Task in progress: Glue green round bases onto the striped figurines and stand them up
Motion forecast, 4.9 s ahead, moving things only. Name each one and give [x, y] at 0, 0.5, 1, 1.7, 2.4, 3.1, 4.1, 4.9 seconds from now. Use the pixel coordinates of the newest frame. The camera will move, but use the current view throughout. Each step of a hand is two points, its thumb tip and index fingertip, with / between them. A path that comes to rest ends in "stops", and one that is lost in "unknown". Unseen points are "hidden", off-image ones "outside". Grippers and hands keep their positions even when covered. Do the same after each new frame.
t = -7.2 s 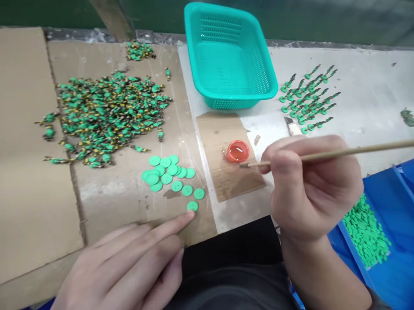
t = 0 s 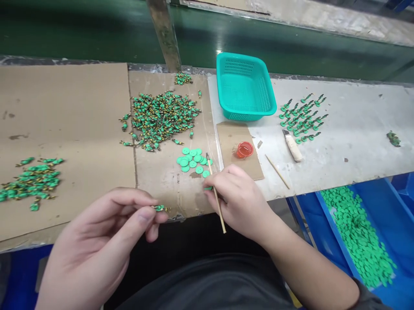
wooden glue applicator stick: [215, 191] [238, 196] [246, 175] [243, 167] [249, 164] [202, 150] [227, 144] [211, 147]
green striped figurine: [160, 208] [188, 193] [202, 187] [203, 187] [204, 189] hidden [203, 187] [202, 190]
left hand: [149, 207]/[146, 204] [182, 196]/[182, 193] [199, 187]/[200, 186] [200, 189]/[201, 186] [200, 191]/[202, 190] [194, 193]/[199, 187] [194, 193]/[201, 189] [194, 194]/[202, 188]
right hand: [207, 188]/[203, 193] [235, 196]/[222, 184] [235, 187]/[232, 184] [236, 186]/[226, 184] [238, 183]/[233, 186] [213, 180]/[206, 188] [224, 175]/[209, 183] [218, 183]/[204, 187]

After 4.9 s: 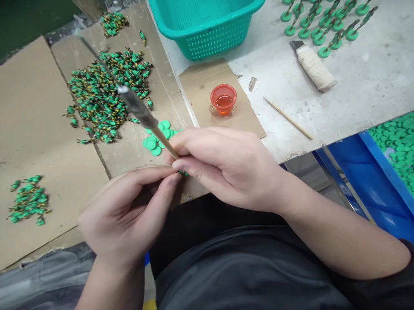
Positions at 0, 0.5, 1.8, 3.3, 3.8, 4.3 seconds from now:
wooden glue applicator stick: [136, 108] [108, 141] [244, 148] [266, 155] [303, 163] [307, 187]
green round base: [184, 173] hidden [137, 244] hidden hidden hidden
green striped figurine: [180, 173] hidden [111, 240] hidden hidden hidden
left hand: [173, 180]/[175, 172] [172, 182]/[173, 175] [100, 231]/[105, 236] unknown
right hand: [180, 163]/[156, 175] [177, 168]/[154, 173] [220, 168]/[224, 175] [252, 175]/[241, 173] [293, 184]/[282, 185] [297, 203]/[282, 203]

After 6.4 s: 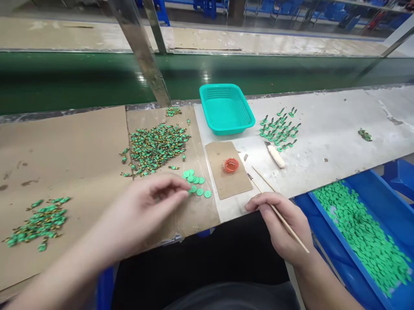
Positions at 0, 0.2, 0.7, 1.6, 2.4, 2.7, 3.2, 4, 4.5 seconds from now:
wooden glue applicator stick: [277, 212] [289, 210] [285, 169] [250, 141] [237, 192] [242, 184] [242, 185] [226, 194] [226, 194]
left hand: [190, 191]/[187, 197] [200, 209]/[201, 209] [199, 210]/[202, 207] [189, 227]/[191, 227] [198, 226]/[206, 218] [198, 230]/[208, 212] [199, 235]/[207, 214] [198, 234]/[208, 219] [201, 232]/[207, 215]
right hand: [261, 204]/[251, 207] [265, 202]/[253, 196] [263, 171]/[257, 170] [232, 151]/[236, 163] [203, 202]/[205, 208] [224, 187]/[220, 192] [226, 190]/[219, 193] [206, 201]/[203, 206] [206, 201]/[203, 210]

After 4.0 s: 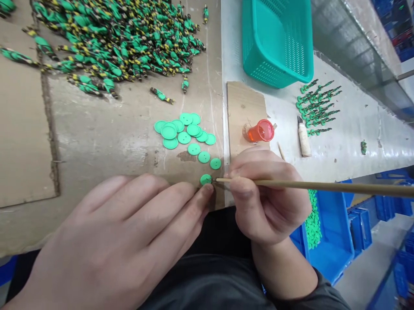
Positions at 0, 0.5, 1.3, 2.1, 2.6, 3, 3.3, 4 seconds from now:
wooden glue applicator stick: [314, 185] [315, 184] [387, 115] [355, 158] [336, 166] [335, 191] [324, 189] [333, 186]
right hand: [238, 180]/[231, 189] [240, 181]/[229, 197] [318, 120]/[304, 122] [282, 157]/[276, 160] [268, 166]/[266, 168] [239, 182]/[236, 193] [237, 183]/[232, 193] [252, 182]/[245, 188]

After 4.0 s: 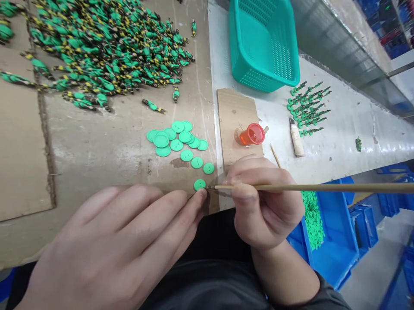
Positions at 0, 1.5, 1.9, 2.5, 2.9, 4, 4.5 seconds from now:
wooden glue applicator stick: [310, 188] hidden [281, 230] [274, 182] [274, 180] [261, 152] [279, 141]
green striped figurine: hidden hidden hidden [197, 186] [199, 185] [205, 187] [198, 186]

